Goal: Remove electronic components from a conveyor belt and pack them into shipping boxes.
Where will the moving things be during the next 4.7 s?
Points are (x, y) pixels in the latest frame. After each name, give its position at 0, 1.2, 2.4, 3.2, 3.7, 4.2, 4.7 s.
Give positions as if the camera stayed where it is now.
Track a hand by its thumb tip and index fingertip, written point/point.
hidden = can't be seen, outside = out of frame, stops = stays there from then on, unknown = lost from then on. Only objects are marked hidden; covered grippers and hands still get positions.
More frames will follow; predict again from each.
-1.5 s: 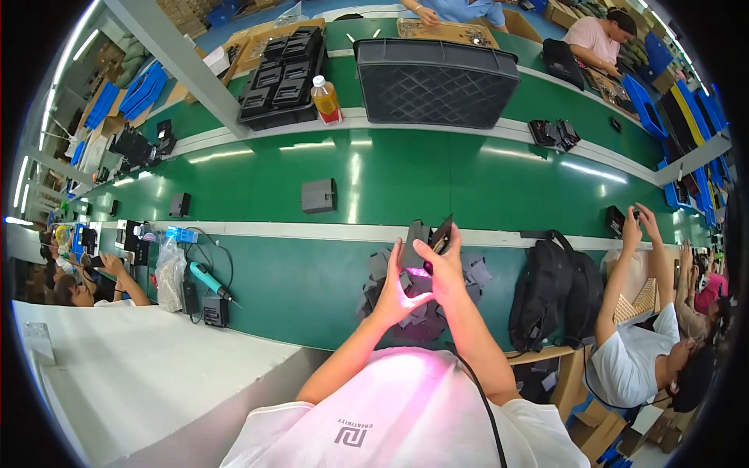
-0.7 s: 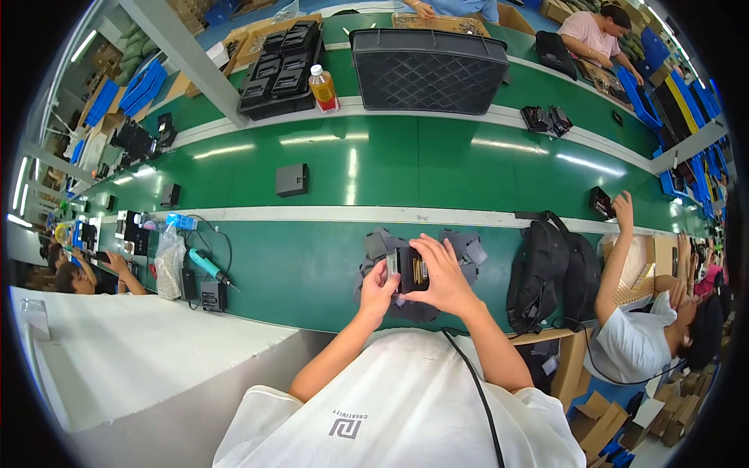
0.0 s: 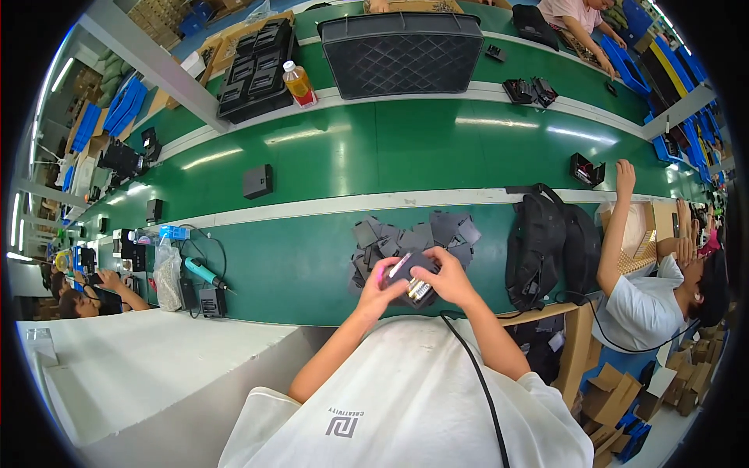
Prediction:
black battery-powered device: (411, 278) (372, 270) (419, 255) (379, 169) (347, 154) (248, 182) (248, 182)
black battery-powered device: (586, 171) (586, 171) (586, 171) (525, 161) (523, 146) (495, 152) (441, 294)
dark gray battery cover: hidden (415, 237) (393, 270) hidden hidden hidden hidden
left hand: (401, 280)/(401, 262) (362, 275)/(358, 263) (378, 282)/(365, 270) (340, 195)/(329, 188) (317, 174)/(303, 165) (364, 227)/(360, 208) (371, 244)/(383, 246)
right hand: (412, 273)/(422, 255) (421, 241)/(413, 223) (399, 268)/(396, 247) (519, 173)/(531, 169) (480, 168)/(489, 159) (446, 175)/(458, 165) (406, 305)/(399, 287)

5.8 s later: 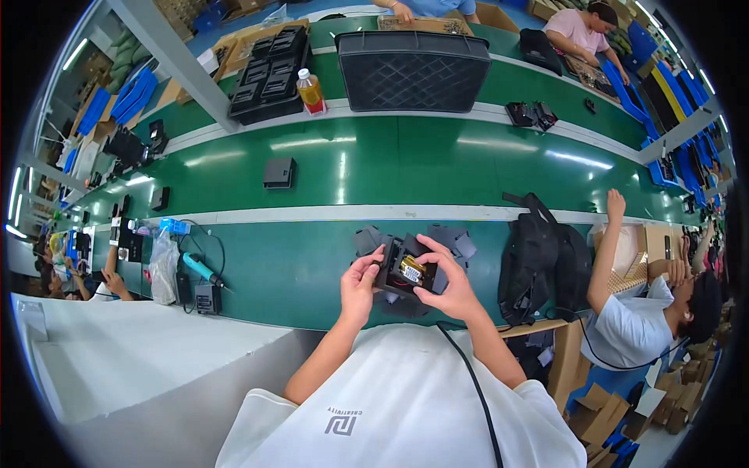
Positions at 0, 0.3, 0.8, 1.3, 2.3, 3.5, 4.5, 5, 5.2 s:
black battery-powered device: (406, 268) (405, 270) (412, 283) (411, 287) (405, 290) (422, 218) (491, 322) stops
left hand: (377, 267)/(382, 263) (376, 267)/(378, 265) (386, 277)/(379, 279) (389, 292)/(373, 297) (379, 286)/(369, 285) (394, 209)/(388, 201) (479, 340)/(489, 338) (488, 352)/(507, 350) (476, 351)/(495, 347)
right hand: (419, 288)/(420, 260) (420, 299)/(412, 267) (419, 303)/(414, 262) (411, 280)/(415, 263) (420, 287)/(416, 270) (458, 325)/(471, 310) (510, 397)/(526, 404) (526, 380)/(539, 383) (524, 373)/(539, 380)

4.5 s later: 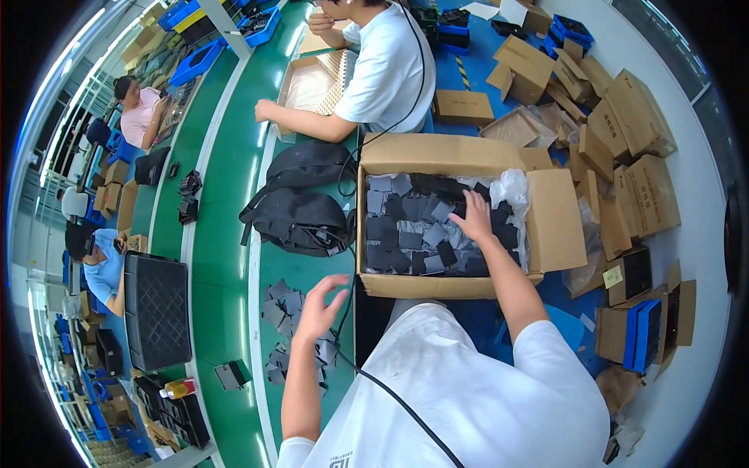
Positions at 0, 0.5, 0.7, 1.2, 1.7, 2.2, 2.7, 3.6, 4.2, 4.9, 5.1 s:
left hand: (345, 295)/(346, 282) (392, 255)/(391, 234) (393, 267)/(391, 244) (395, 240)/(391, 221) (399, 249)/(398, 231) (404, 265)/(404, 244) (397, 250)/(390, 231) (393, 259)/(389, 243) (398, 268)/(393, 251) (422, 250)/(407, 231) (419, 257)/(406, 237)
right hand: (457, 213)/(467, 192) (433, 201)/(440, 181) (428, 201)/(438, 181) (424, 218)/(433, 204) (411, 227)/(414, 208) (401, 207)/(405, 193) (413, 234)/(414, 222) (407, 235)/(413, 216) (471, 222)/(478, 210) (441, 251)/(456, 214) (439, 259)/(449, 223)

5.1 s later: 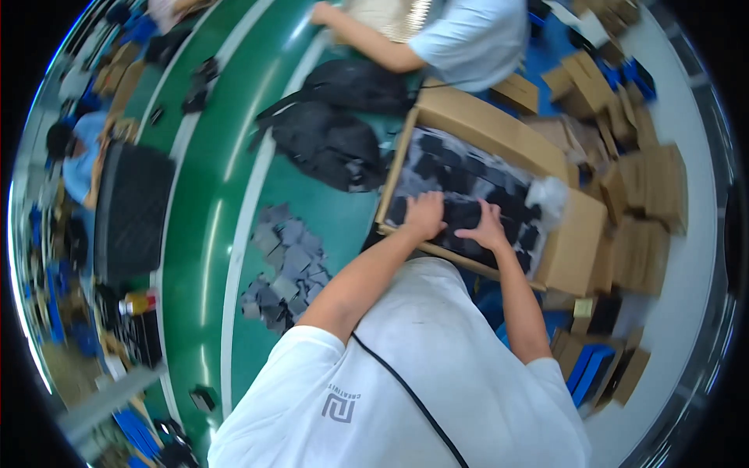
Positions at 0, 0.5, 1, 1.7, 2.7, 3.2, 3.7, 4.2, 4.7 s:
bunch of black plastic covers: (461, 216) (458, 219) (453, 222) (453, 228) (453, 228) (461, 221) (465, 179) (353, 167) (245, 283)
left hand: (440, 224)/(435, 198) (439, 230)/(444, 205) (431, 236)/(430, 214) (428, 235)/(432, 212) (433, 238)/(437, 211) (438, 229)/(440, 208) (446, 192)/(442, 175) (345, 181)/(336, 167) (261, 298)/(247, 292)
right hand: (459, 234)/(480, 202) (457, 240)/(472, 207) (452, 242)/(469, 209) (452, 246)/(467, 214) (454, 246)/(461, 212) (460, 231)/(472, 207) (469, 184)/(485, 170) (361, 161)/(366, 144) (257, 287)/(243, 255)

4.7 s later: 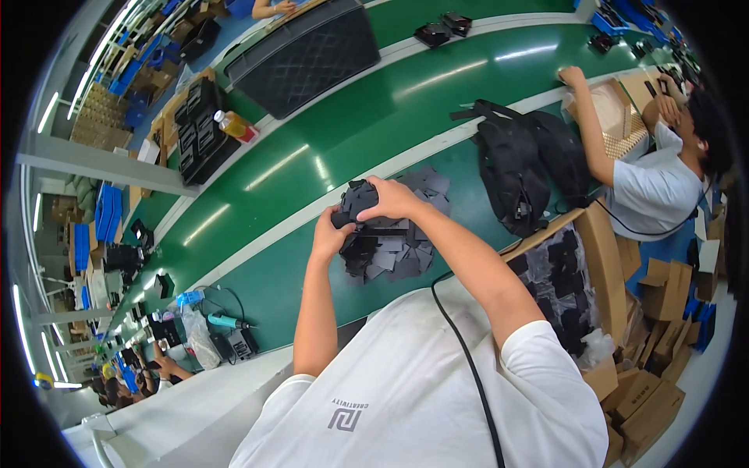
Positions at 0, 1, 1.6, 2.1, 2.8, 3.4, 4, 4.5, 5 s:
bunch of black plastic covers: (358, 205) (378, 210) (399, 231) (399, 231) (399, 231) (399, 231) (399, 231) (399, 231) hidden
left hand: (352, 227)/(342, 211) (370, 202)/(371, 193) (348, 186)/(347, 179) (374, 189)/(373, 180) (377, 198)/(378, 190) (379, 200)/(380, 193) unknown
right hand: (363, 217)/(371, 182) (384, 218)/(383, 187) (556, 338)/(566, 340) (521, 345)/(550, 342) (557, 324)/(568, 326) (570, 320)/(580, 327) (564, 315)/(574, 320) (532, 292)/(542, 291) (546, 271)/(565, 267)

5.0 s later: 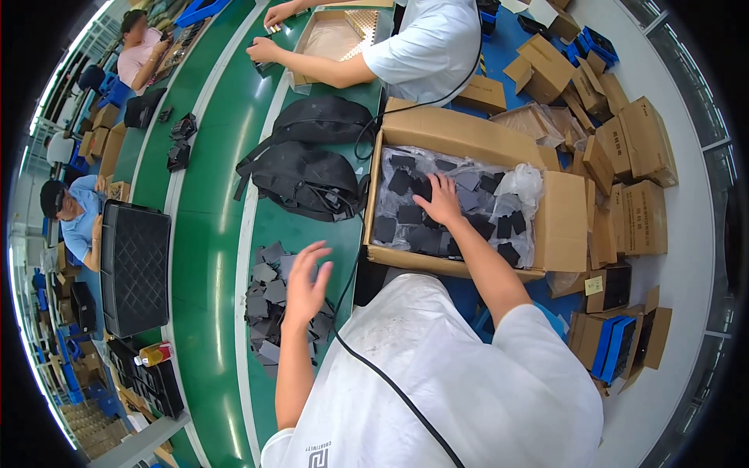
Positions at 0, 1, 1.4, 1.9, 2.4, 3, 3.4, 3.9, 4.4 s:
bunch of black plastic covers: hidden (423, 231) (419, 232) (434, 232) (437, 231) (437, 237) (441, 243) stops
left hand: (330, 266)/(331, 253) (403, 245)/(409, 225) (401, 235)/(402, 210) (413, 243)/(412, 223) (427, 242)/(418, 223) (425, 251)/(425, 227) (423, 251)/(427, 229) (425, 253)/(427, 232) (429, 252)/(425, 230)
right hand: (421, 196)/(431, 175) (394, 191)/(403, 171) (397, 189)/(408, 171) (438, 195)/(445, 175) (440, 244)/(445, 209) (445, 252)/(445, 222) (454, 259)/(447, 229) (468, 256)/(448, 229) (458, 254)/(446, 227)

